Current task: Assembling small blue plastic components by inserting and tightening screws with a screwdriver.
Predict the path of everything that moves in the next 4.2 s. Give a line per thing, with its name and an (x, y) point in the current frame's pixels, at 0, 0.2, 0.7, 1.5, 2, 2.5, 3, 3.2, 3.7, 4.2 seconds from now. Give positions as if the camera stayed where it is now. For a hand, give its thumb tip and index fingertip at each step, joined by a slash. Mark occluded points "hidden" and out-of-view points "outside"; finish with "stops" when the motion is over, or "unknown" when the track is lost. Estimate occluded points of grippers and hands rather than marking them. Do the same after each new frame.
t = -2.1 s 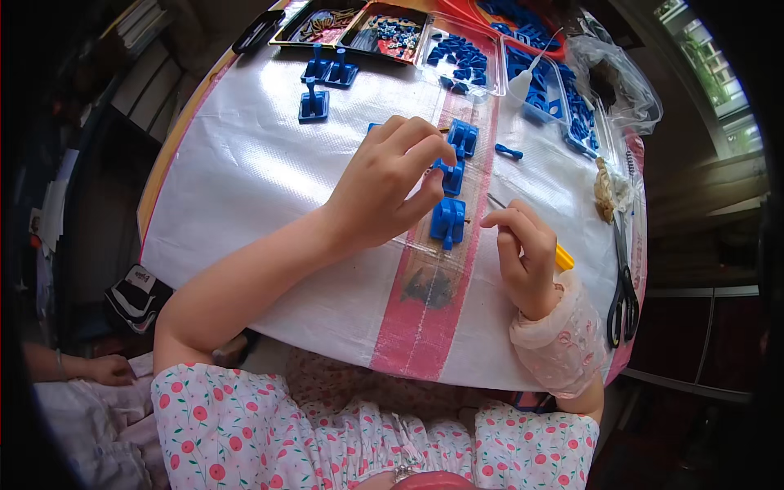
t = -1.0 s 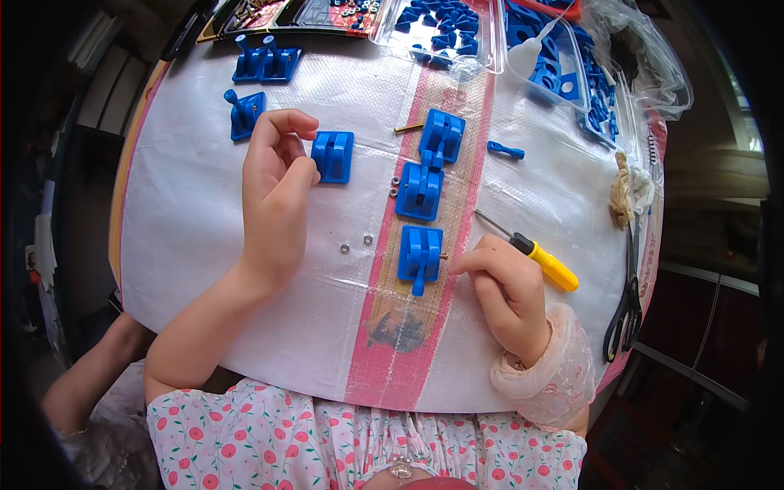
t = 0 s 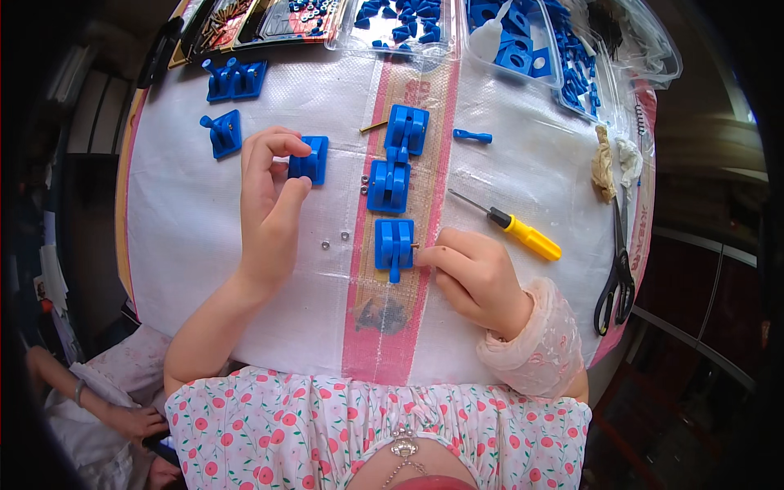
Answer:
left hand: (300, 187)/(305, 155) (325, 195)/(346, 165) (351, 208)/(384, 179) (375, 269)/(407, 229) (375, 270)/(410, 229) (381, 270)/(406, 235) (293, 183)/(302, 176) (316, 205)/(330, 192) (366, 248)/(377, 228) (378, 250)/(382, 232)
right hand: (440, 270)/(422, 262) (428, 267)/(421, 260) (432, 253)/(417, 247) (418, 245)/(412, 233) (413, 245)/(414, 236) (417, 248)/(419, 236) (425, 251)/(428, 237) (429, 250)/(432, 240) (427, 246)/(427, 234) (434, 240)/(424, 228)

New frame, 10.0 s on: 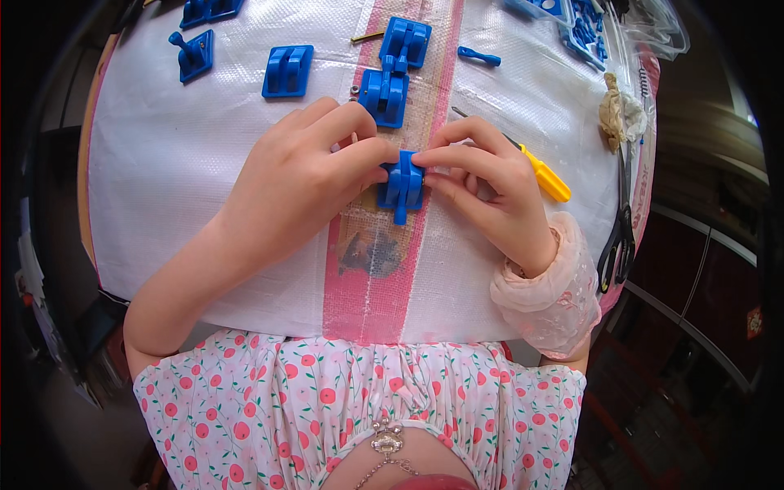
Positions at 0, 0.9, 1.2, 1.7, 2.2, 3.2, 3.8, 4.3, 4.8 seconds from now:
blue plastic bracket with lever: (402, 183) (403, 173) (401, 171) (401, 175) (404, 170) (398, 173) (400, 174) (394, 182) (396, 166)
left hand: (366, 172)/(383, 155) (369, 172)/(386, 151) (362, 170)/(383, 152) (354, 168)/(387, 151) (294, 140)/(331, 111) (314, 159)/(319, 148) (328, 147)/(344, 133) (367, 180)/(380, 159) (372, 159)/(386, 145)
right hand: (434, 182)/(415, 160) (429, 175)/(423, 159) (432, 174)/(416, 151) (436, 171)/(421, 154) (445, 164)/(423, 155) (437, 167)/(421, 152) (438, 171)/(400, 143) (421, 189)/(400, 164) (425, 182)/(411, 166)

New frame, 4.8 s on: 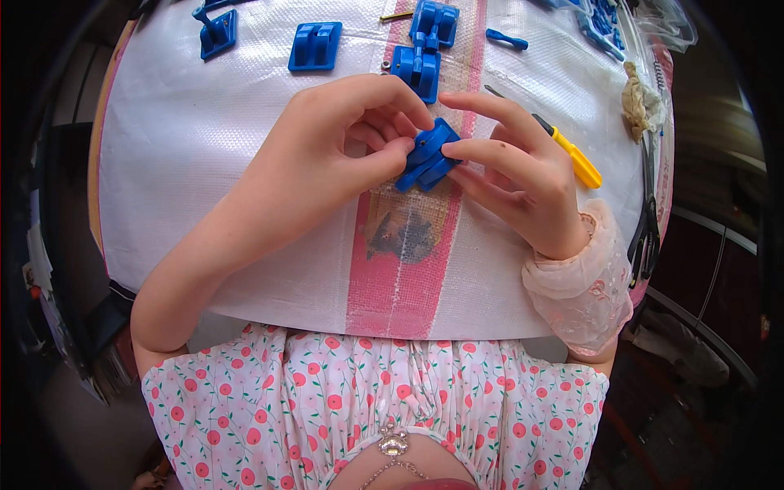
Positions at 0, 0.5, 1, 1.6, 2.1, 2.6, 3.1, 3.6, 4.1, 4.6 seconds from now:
blue plastic bracket with lever: (430, 154) (447, 162) (468, 164) (468, 174) (473, 176) (474, 189) (431, 195) (448, 223) (451, 227) (452, 177)
small silver nut: hidden (442, 139) (458, 162) hidden hidden hidden hidden hidden hidden hidden
left hand: (406, 145)/(420, 131) (415, 150)/(429, 126) (416, 167)/(440, 155) (411, 204)/(416, 193) (413, 189)/(410, 199) (418, 204)/(412, 194) (404, 213)/(423, 158) (418, 253)/(463, 196) (423, 267)/(472, 177) (432, 180)/(444, 133)
right hand: (459, 173)/(447, 153) (457, 185)/(464, 170) (465, 199)/(466, 181) (466, 215)/(464, 189) (474, 207)/(478, 198) (468, 218)/(466, 213) (469, 224)/(475, 230) (469, 224)/(493, 246) (466, 224)/(483, 230) (476, 190)/(494, 169)

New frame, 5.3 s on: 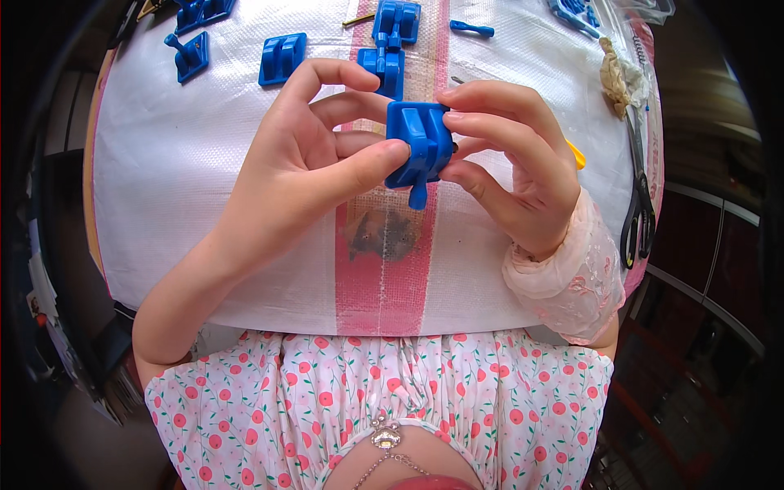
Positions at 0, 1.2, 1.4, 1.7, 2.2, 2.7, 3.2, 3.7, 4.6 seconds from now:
blue plastic bracket with lever: (419, 146) (422, 129) (417, 138) (407, 143) (412, 148) (407, 146) (402, 137) (391, 120) (378, 123)
yellow-handled screwdriver: (573, 153) (573, 153) (573, 153) (573, 153) (573, 153) (573, 153) (573, 153) (573, 153) (519, 128)
brass screw: (454, 147) (446, 143) (438, 154) hidden hidden hidden hidden hidden (393, 132)
left hand: (392, 151)/(388, 93) (380, 145)/(398, 115) (379, 147)/(399, 122) (372, 147)/(383, 136) (379, 154)/(379, 140) (374, 148)/(375, 140) (372, 143)/(375, 134) (383, 124)/(361, 120) (366, 123)/(341, 122)
right hand: (441, 167)/(436, 117) (445, 150)/(437, 113) (440, 160)/(435, 126) (441, 154)/(426, 128) (449, 148)/(418, 127) (436, 148)/(422, 128) (432, 162)/(416, 123) (434, 156)/(407, 112) (512, 147)/(515, 111)

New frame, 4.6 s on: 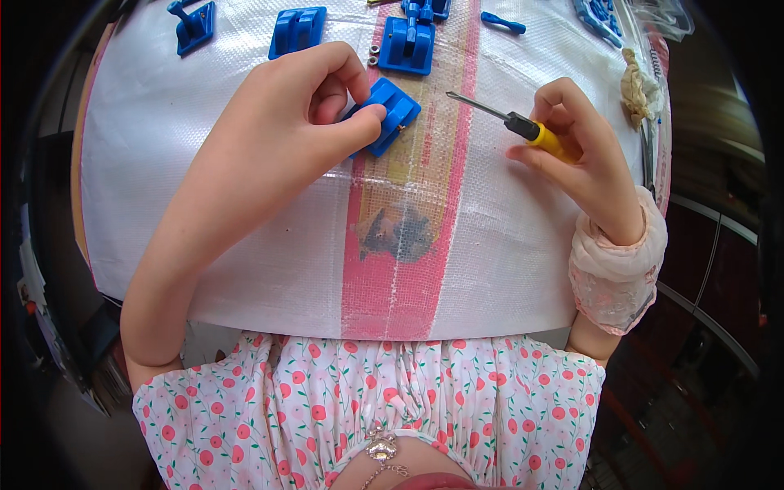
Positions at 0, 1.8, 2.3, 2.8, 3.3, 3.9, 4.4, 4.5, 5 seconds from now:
blue plastic bracket with lever: (386, 116) (379, 112) (379, 110) (384, 107) (388, 104) (389, 99) (385, 90) (384, 90) (387, 84)
yellow-handled screwdriver: (534, 132) (503, 131) (500, 138) (505, 134) (508, 135) (504, 153) (501, 146) (499, 146) (502, 139)
brass screw: (402, 127) (402, 113) (397, 112) (403, 112) (406, 110) (403, 107) (400, 95) (399, 93) (403, 87)
left hand: (372, 115)/(345, 113) (371, 108)/(345, 118) (374, 104)/(347, 111) (380, 101)/(354, 104) (387, 101)/(363, 97) (380, 93)/(358, 87) (375, 84)/(355, 82) stops
right hand: (522, 150)/(531, 114) (501, 154)/(498, 122) (488, 163)/(512, 134) (496, 163)/(519, 140) (495, 153)/(523, 135) (490, 163)/(512, 141) (491, 169)/(516, 152) (488, 172)/(515, 152) (496, 153)/(519, 137)

